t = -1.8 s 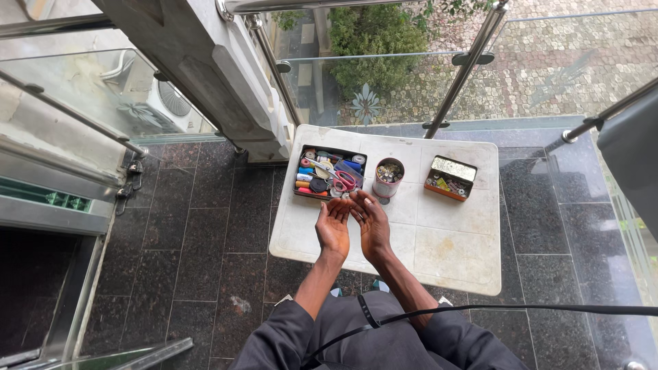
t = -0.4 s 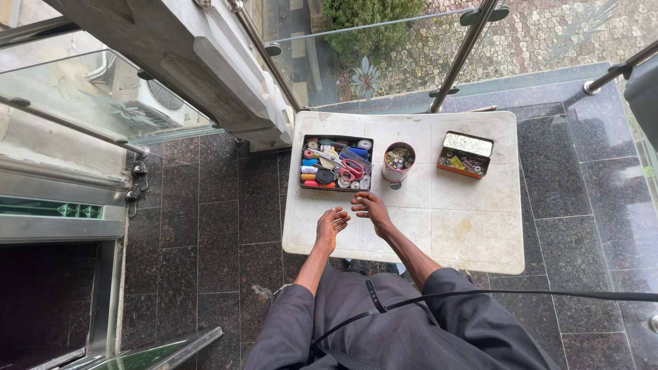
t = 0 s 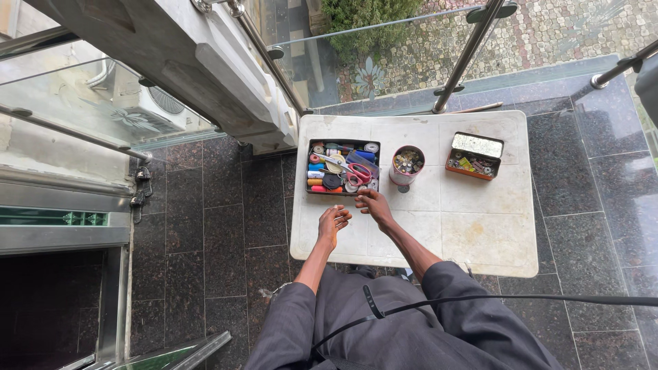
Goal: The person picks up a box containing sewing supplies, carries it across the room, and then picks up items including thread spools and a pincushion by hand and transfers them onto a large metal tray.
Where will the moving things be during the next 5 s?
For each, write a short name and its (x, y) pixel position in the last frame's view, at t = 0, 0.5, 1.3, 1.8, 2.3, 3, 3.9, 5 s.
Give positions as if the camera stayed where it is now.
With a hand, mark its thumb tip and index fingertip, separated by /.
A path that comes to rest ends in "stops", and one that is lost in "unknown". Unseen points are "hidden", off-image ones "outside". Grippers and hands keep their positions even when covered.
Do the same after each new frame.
black box of sewing supplies: (343, 168) (343, 168) (343, 168) (342, 170) (342, 169) (339, 170) (329, 175) (315, 207)
left hand: (335, 205)/(343, 206) (334, 192)/(340, 193) (328, 182)/(321, 179) (321, 182)/(301, 175) (318, 183)/(301, 177) (310, 179)/(300, 175) (299, 182)/(293, 185) (288, 244)/(288, 236)
right hand: (360, 196)/(357, 192) (352, 187)/(352, 182) (359, 181)/(364, 174) (366, 187)/(380, 175) (366, 185)/(377, 173) (366, 185)/(379, 176) (362, 189)/(364, 175) (383, 202)/(375, 183)

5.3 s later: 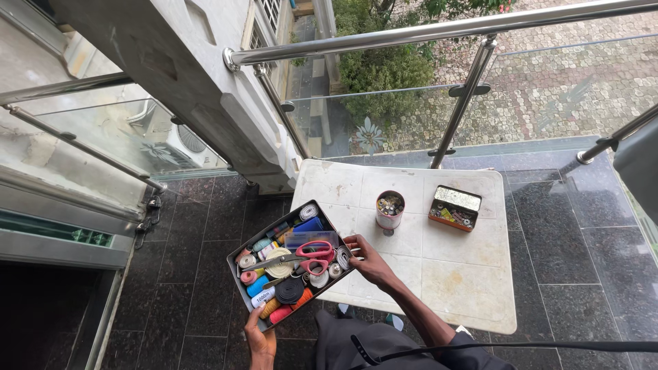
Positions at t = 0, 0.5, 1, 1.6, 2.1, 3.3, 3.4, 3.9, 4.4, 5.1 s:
black box of sewing supplies: (292, 265) (292, 282) (261, 333) outside outside outside outside outside outside outside
left hand: (260, 305)/(261, 295) (262, 330)/(260, 316) outside/(224, 363) outside outside outside outside outside outside outside
right hand: (350, 261)/(343, 243) (349, 272)/(348, 256) (311, 324)/(318, 293) outside/(282, 337) outside outside outside outside outside outside

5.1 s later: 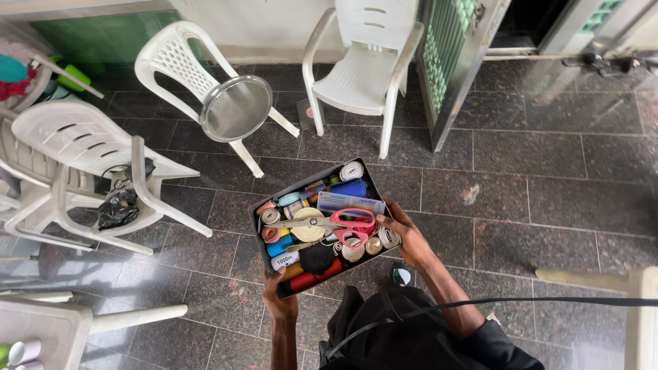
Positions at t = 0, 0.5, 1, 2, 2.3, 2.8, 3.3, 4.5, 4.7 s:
black box of sewing supplies: (324, 227) (317, 232) (292, 228) (227, 188) (221, 181) (205, 153) (209, 135) (186, 119) (186, 119)
left hand: (278, 271)/(276, 249) (284, 287)/(279, 271) (266, 285)/(259, 271) (210, 239)/(205, 229) (209, 233)/(205, 226) (198, 204)/(194, 198) (200, 185)/(199, 180) (175, 158)/(171, 158) (167, 161)/(169, 158)
right hand: (380, 218)/(379, 199) (369, 207)/(362, 192) (335, 196)/(333, 184) (262, 158)/(269, 152) (250, 144)/(256, 140) (232, 112)/(237, 112) (237, 96)/(240, 97) (212, 87)/(221, 89) (210, 83)/(219, 85)

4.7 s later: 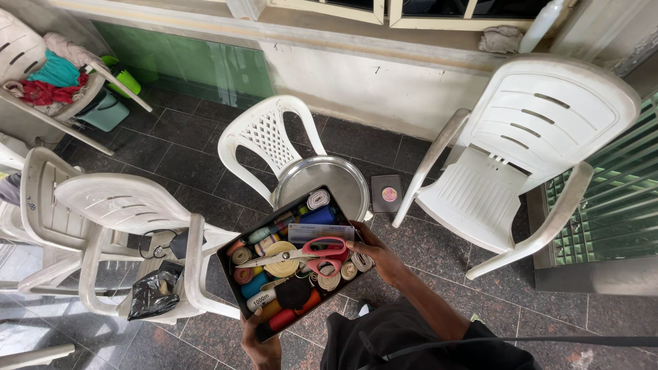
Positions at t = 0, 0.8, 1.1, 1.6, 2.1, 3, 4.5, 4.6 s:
black box of sewing supplies: (295, 262) (300, 250) (305, 247) (307, 246) (309, 249) (304, 281) (303, 276) (306, 280)
left hand: (256, 312)/(255, 293) (274, 306)/(269, 292) (282, 302)/(276, 288) (286, 298)/(278, 282) (289, 302)/(280, 288) (281, 335)/(276, 321) (293, 322)/(282, 310) (295, 324)/(282, 310)
right hand: (350, 245)/(347, 223) (344, 224)/(340, 209) (347, 219)/(344, 206) (347, 218)/(344, 205) (349, 219)/(347, 206) (343, 262)/(339, 241) (334, 255)/(331, 231) (325, 263)/(319, 244)

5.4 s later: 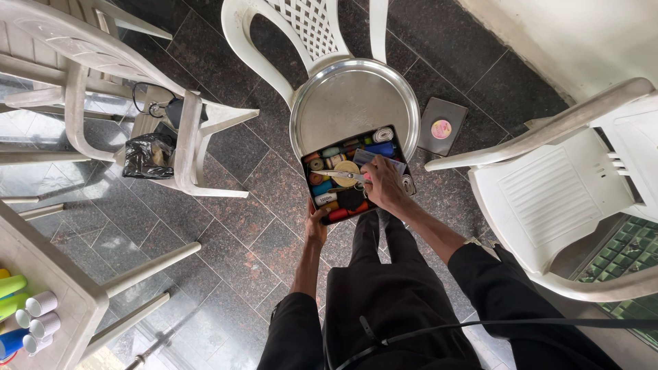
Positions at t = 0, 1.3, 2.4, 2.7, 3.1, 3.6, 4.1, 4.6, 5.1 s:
black box of sewing supplies: (357, 175) (347, 181) (344, 184) (343, 182) (345, 191) (354, 202) (362, 199) (363, 193) (359, 188)
pink-handled scissors: (359, 176) (403, 136) (408, 138) (409, 137) (403, 134) (393, 129) (395, 124) (413, 103) (413, 103)
left hand: (328, 212)/(320, 191) (322, 222)/(310, 201) (319, 226)/(308, 205) (319, 225)/(306, 204) (318, 232)/(307, 210) (322, 239)/(313, 215) (328, 234)/(321, 211) (330, 228)/(322, 206) (330, 225)/(320, 203)
right hand: (365, 185)/(365, 171) (404, 143)/(409, 135) (409, 148)/(412, 141) (410, 152)/(410, 145) (405, 147)/(403, 138) (400, 135)/(393, 133) (397, 129)/(391, 125) (381, 188)/(377, 161) (381, 187)/(376, 167)

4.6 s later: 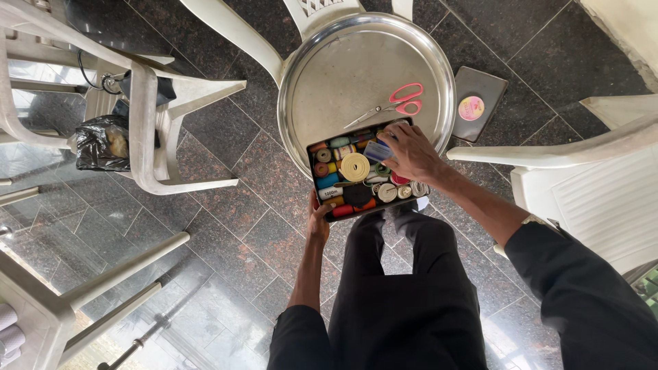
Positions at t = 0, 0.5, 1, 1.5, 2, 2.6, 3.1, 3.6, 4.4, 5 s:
black box of sewing supplies: (367, 170) (363, 165) (359, 165) (354, 167) (352, 169) (358, 167) (362, 165) (359, 163) (356, 160) (370, 159)
clear plastic case with blue item: (380, 151) (375, 152) (380, 152) (423, 111) (420, 120) (419, 126) (437, 128) stops
white rolled measuring tape: (398, 127) (398, 127) (398, 127) (398, 127) (398, 127) (398, 127) (406, 132) (423, 126) (431, 158) hidden
right hand: (386, 165)/(382, 135) (386, 163)/(380, 142) (386, 155)/(382, 139) (418, 119)/(423, 104) (419, 129)/(421, 112) (405, 124)/(407, 107) (400, 131)/(394, 121) (413, 119)/(418, 107) (419, 161)/(422, 143) (360, 162)/(363, 143)

